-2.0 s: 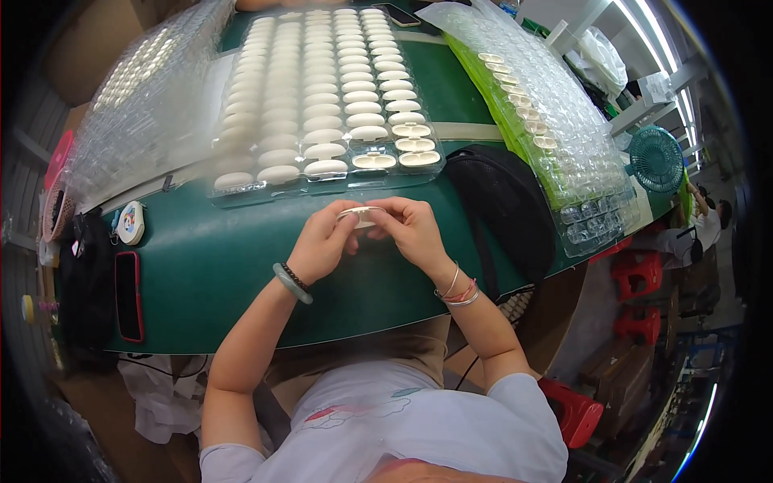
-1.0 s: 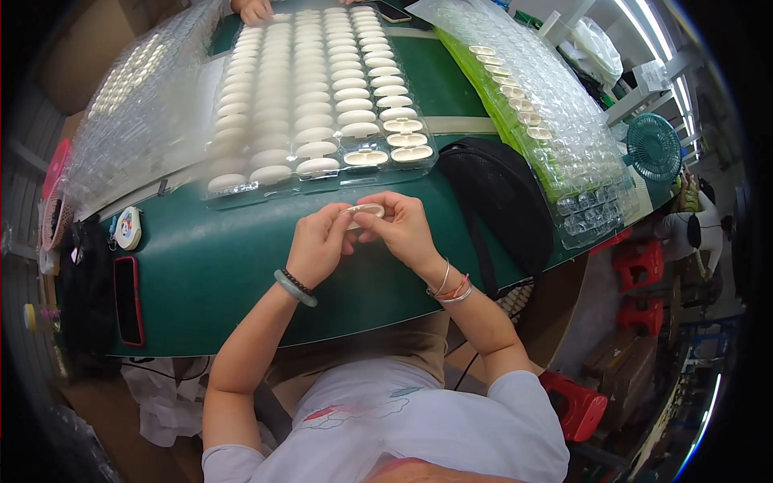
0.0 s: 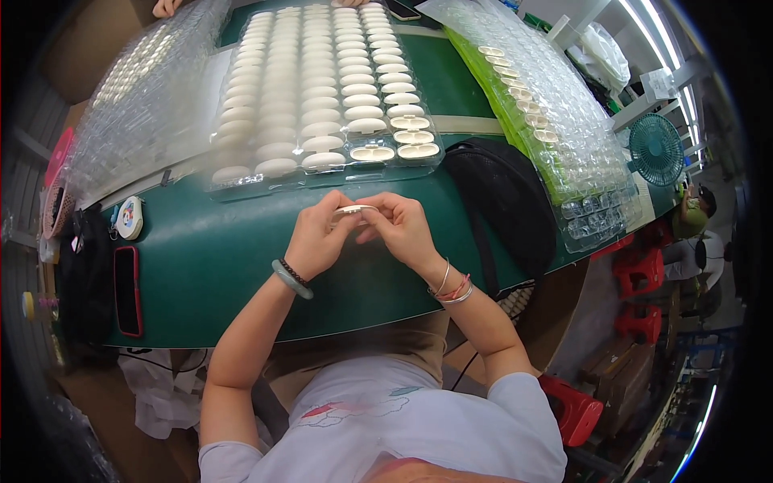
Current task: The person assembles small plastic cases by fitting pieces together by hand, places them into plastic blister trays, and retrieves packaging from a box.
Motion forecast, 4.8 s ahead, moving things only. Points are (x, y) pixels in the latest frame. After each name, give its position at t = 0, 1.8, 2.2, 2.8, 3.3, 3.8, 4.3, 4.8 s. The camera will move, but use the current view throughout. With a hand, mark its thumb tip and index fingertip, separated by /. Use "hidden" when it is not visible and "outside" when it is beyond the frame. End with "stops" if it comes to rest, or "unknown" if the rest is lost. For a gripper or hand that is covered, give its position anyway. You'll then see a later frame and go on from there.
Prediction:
white oval case with insert: (353, 211) (368, 139) stops
white oval outer shell: (324, 161) (324, 161) (321, 158) (327, 190) (331, 193) (326, 192) (337, 196) (343, 205)
white two-socket case insert: (546, 135) (546, 135) (546, 135) (551, 118) (487, 158) (374, 186) (360, 182) (347, 210)
left hand: (355, 212)/(349, 210) (326, 163)/(325, 155) (314, 160)/(314, 154) (329, 195)/(326, 176) (335, 205)/(334, 178) (329, 205)/(326, 178) (338, 209)/(332, 184) (345, 217)/(342, 192)
right hand: (363, 209)/(354, 204) (400, 150)/(403, 138) (531, 174)/(530, 164) (556, 128)/(553, 122) (492, 166)/(475, 149) (385, 176)/(374, 166) (373, 185)/(368, 188) (365, 204)/(362, 204)

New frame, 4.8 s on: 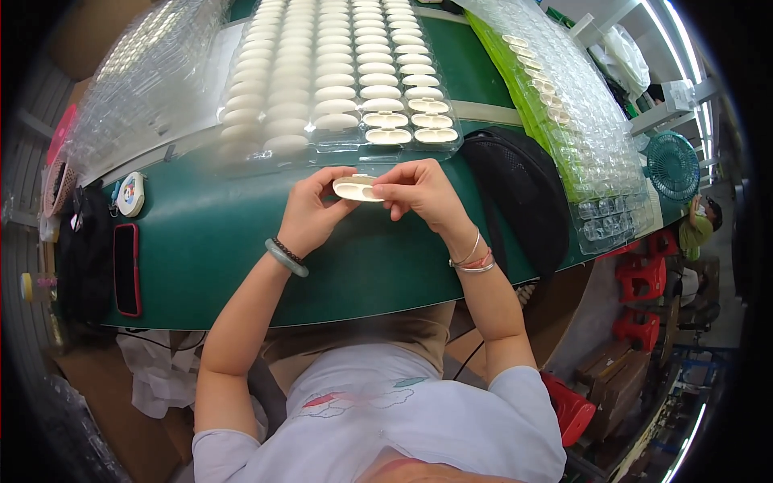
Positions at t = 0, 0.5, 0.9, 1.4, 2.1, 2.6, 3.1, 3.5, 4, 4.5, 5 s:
white oval outer shell: (355, 186) (361, 193) (355, 198) (351, 192) (355, 186) (360, 187) (356, 133) (353, 139) stops
white oval outer shell: (336, 122) (336, 122) (336, 122) (336, 122) (336, 122) (336, 122) (336, 122) (343, 118) (339, 101) (342, 151) (359, 164)
white two-socket case insert: (360, 192) (361, 191) (356, 195) (352, 190) (356, 185) (360, 184) (356, 132) stops
white two-socket case insert: (559, 116) (559, 116) (559, 116) (559, 116) (559, 116) (559, 116) (559, 116) (559, 116) (562, 120) (576, 95) (476, 152)
left hand: (357, 199)/(355, 173) (360, 206)/(361, 179) (360, 201)/(363, 189) (354, 192)/(360, 183) (348, 186)/(355, 179) (343, 181)/(351, 174) (321, 118)/(323, 111) (327, 124)/(326, 115) (324, 114)/(328, 102) (317, 143)/(338, 137) (335, 151)/(357, 153)
right hand: (379, 186)/(375, 186) (378, 189)/(379, 186) (375, 190)/(373, 185) (369, 187)/(362, 185) (371, 179)/(363, 175) (370, 179)/(365, 173) (378, 167)/(376, 156) (387, 167)/(385, 160) (572, 133)/(570, 123) (585, 103)/(577, 95) (488, 165)/(474, 111)

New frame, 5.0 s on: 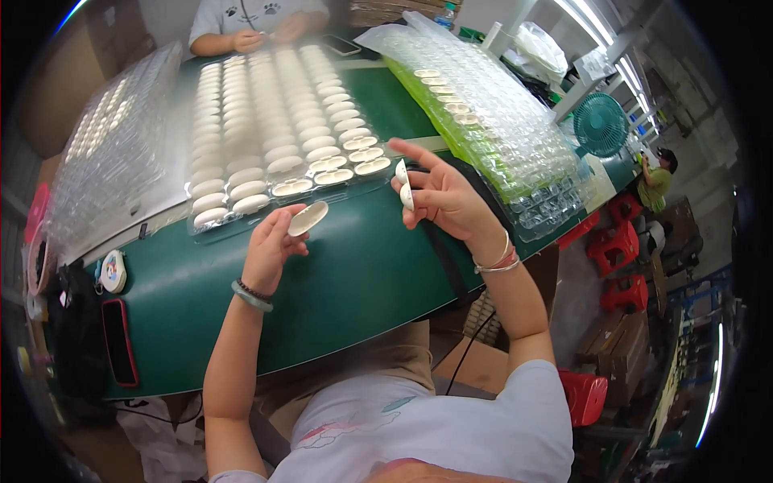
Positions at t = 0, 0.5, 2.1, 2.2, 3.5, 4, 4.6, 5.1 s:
white oval outer shell: (308, 219) (301, 219) (315, 233) (315, 233) (309, 218) (273, 193) (287, 197) (287, 197)
white oval outer shell: (285, 164) (285, 164) (285, 164) (285, 164) (285, 164) (285, 164) (284, 184) (299, 184)
white two-socket case insert: (403, 185) (320, 207) (314, 231) (314, 230) (309, 218) (272, 192) (287, 196) (287, 196)
left hand: (285, 211)/(305, 209) (279, 208)/(302, 209) (307, 234)/(311, 231) (306, 233)/(311, 231) (314, 221)/(318, 214) (270, 192)/(262, 183) (274, 192)/(269, 183) (285, 192)/(285, 180)
right hand: (410, 193)/(392, 151) (330, 205)/(323, 211) (323, 225)/(322, 224) (323, 224)/(322, 222) (321, 215)/(317, 202) (331, 199)/(329, 181) (422, 239)/(419, 228) (466, 117)/(462, 111)

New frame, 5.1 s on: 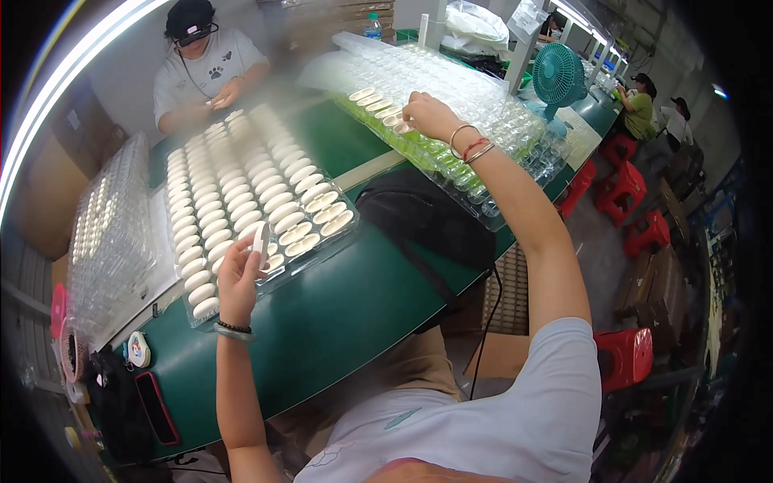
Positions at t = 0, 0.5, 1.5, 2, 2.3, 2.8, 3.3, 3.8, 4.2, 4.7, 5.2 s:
white oval outer shell: (260, 243) (268, 267) (265, 272) (275, 274) (280, 271) (289, 276) (288, 273) (284, 278) (282, 268) (252, 247) (256, 241)
white two-socket case insert: (405, 126) (353, 152) (279, 263) (278, 270) (279, 269) (289, 274) (287, 271) (283, 277) (282, 267) (252, 246) (256, 240)
left hand: (255, 251)/(255, 239) (247, 266)/(264, 256) (250, 264)/(270, 257) (253, 266)/(277, 261) (262, 269)/(278, 260) (279, 279)/(289, 267) (284, 280)/(289, 269) (285, 280)/(292, 276) (270, 273)/(278, 266) (241, 254)/(241, 249) (223, 252)/(219, 248)
right hand: (411, 122)/(406, 117) (361, 157)/(351, 161) (285, 252)/(284, 254) (285, 261)/(287, 257) (286, 262)/(287, 263) (288, 264)/(288, 266) (289, 264)/(285, 259) (286, 269)/(285, 266) (287, 257)/(287, 258) (284, 244)/(285, 235) (296, 228)/(296, 223)

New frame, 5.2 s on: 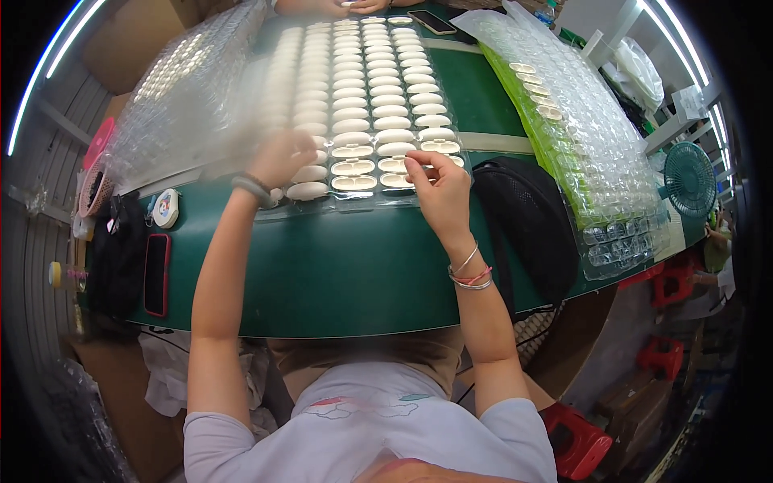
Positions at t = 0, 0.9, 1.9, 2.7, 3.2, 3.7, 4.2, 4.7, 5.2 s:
white oval outer shell: (308, 174) (312, 154) (352, 202) (359, 210) (366, 217) (364, 215) (360, 212) (360, 212) (357, 204)
white two-socket case insert: (550, 112) (548, 104) (365, 220) (361, 207) (367, 215) (364, 213) (359, 210) (360, 209) (358, 203)
left hand: (311, 147)/(307, 142) (305, 159)/(305, 152) (336, 186)/(361, 188) (346, 195)/(370, 203) (361, 215)/(372, 214) (358, 216)/(369, 209) (359, 216)/(365, 213) (351, 211)/(362, 203) (350, 217)/(351, 190)
right hand: (407, 162)/(409, 157) (557, 110)/(554, 103) (382, 205)/(383, 200) (377, 205)/(383, 202) (377, 207)/(377, 207) (375, 209)/(375, 206) (371, 211)/(368, 207) (373, 209)/(370, 202) (379, 198)/(376, 195)

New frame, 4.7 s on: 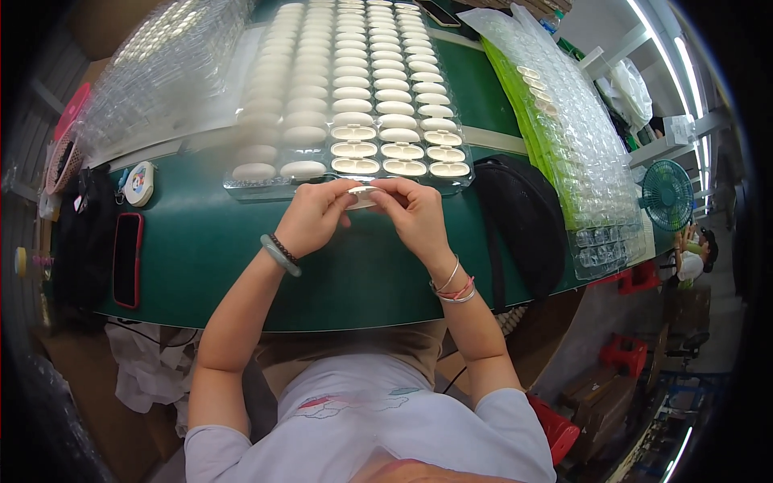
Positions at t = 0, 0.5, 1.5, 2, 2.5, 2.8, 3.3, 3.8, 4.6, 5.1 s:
white oval outer shell: (361, 197) (360, 189) (308, 149) stops
white oval outer shell: (303, 170) (303, 170) (303, 170) (301, 164) (303, 166) (305, 167) (311, 169) (312, 163) (345, 199) (354, 203)
white two-socket case insert: (361, 194) (360, 188) (308, 148) stops
white two-socket case insert: (545, 107) (545, 107) (545, 107) (545, 107) (536, 97) (549, 83) (443, 88) (392, 175) (357, 193) (355, 201)
left hand: (351, 195)/(361, 187) (351, 202)/(353, 173) (303, 168)/(301, 161) (293, 170)/(288, 162) (297, 172)/(295, 162) (298, 172)/(292, 167) (304, 163)/(303, 158) (304, 157)/(305, 155) (343, 209)/(349, 184) (346, 216)/(352, 189)
right hand: (375, 194)/(371, 188) (382, 183)/(377, 180) (390, 177)/(386, 175) (514, 218)/(514, 209) (546, 105)/(543, 103) (552, 84)/(540, 79) (450, 96)/(425, 64) (399, 165)/(388, 169) (371, 192)/(370, 191) (369, 197)/(370, 195)

